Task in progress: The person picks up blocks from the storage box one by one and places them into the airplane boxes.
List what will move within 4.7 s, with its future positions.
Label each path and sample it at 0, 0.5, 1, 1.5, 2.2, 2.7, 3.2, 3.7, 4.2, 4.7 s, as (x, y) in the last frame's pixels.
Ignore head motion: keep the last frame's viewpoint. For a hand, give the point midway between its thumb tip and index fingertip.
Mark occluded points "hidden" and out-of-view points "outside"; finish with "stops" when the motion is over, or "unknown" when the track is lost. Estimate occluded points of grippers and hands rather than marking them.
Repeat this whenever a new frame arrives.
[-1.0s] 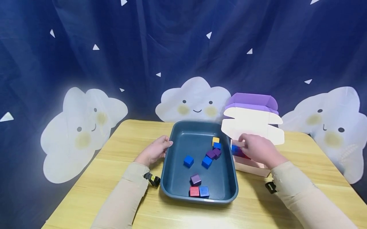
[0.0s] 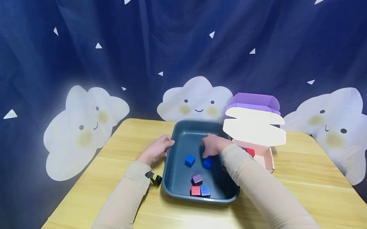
yellow block: (202, 142) (194, 142) stops
purple block: (210, 154) (201, 156) (200, 153) (223, 137) (257, 152) (256, 154) stops
purple block: (208, 158) (203, 162) (199, 164) (199, 164) (199, 164) (199, 164) (199, 164) (199, 164) (199, 158) (199, 152)
right hand: (201, 150) (199, 154) (200, 156) (222, 139) (259, 152) (258, 153) (255, 153) (214, 147) (194, 164) (198, 153)

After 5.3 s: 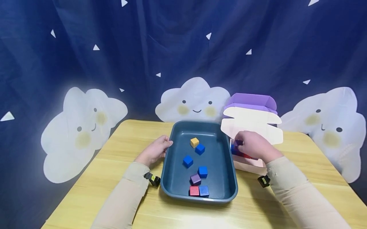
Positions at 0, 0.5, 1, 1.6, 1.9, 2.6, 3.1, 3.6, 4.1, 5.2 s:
purple block: (238, 142) (234, 150) (235, 150) (234, 152) stops
blue block: (202, 171) (202, 171) (202, 171) (202, 171) (201, 171) (213, 151) (235, 154) (234, 156) (236, 159) (236, 159)
purple block: (196, 180) (196, 180) (196, 180) (196, 180) (196, 180) (196, 180) (196, 180) (196, 180) (196, 180) (208, 151)
right hand: (237, 145) (233, 153) (234, 151) (201, 155) (199, 172) (212, 152) (236, 156) (236, 154) (204, 149) (204, 154)

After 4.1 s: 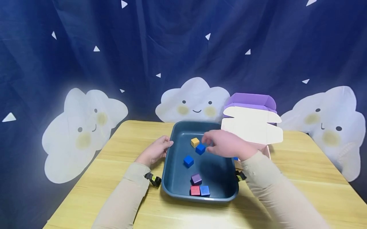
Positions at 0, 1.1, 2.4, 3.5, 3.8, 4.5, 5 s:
blue block: (188, 161) (188, 161) (188, 161) (194, 165) (213, 150) (242, 158) (242, 159)
purple block: (196, 179) (208, 151) (241, 155) stops
right hand: (204, 148) (204, 154) (232, 149) (193, 166) (210, 151) (242, 158) (236, 152)

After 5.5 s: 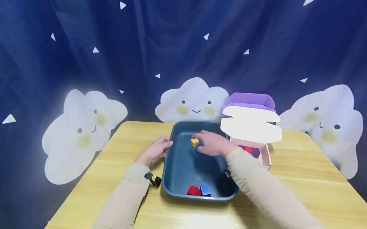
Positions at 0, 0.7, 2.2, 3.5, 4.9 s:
yellow block: (194, 142) hidden (246, 150) (248, 155) (248, 155)
red block: (194, 191) (194, 191) (194, 191) (192, 186) (248, 160)
right hand: (195, 143) (189, 144) (245, 153) (194, 187) (242, 151)

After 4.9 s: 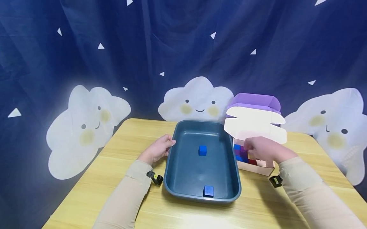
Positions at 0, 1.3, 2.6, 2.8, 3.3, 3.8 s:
blue block: (202, 150) (221, 148) (260, 161) (260, 161) (260, 161) hidden
blue block: (209, 191) (209, 191) (209, 191) (209, 191) (214, 181) (220, 170)
right hand: (246, 152) (221, 148) (248, 154) (223, 161) (211, 193) (222, 172)

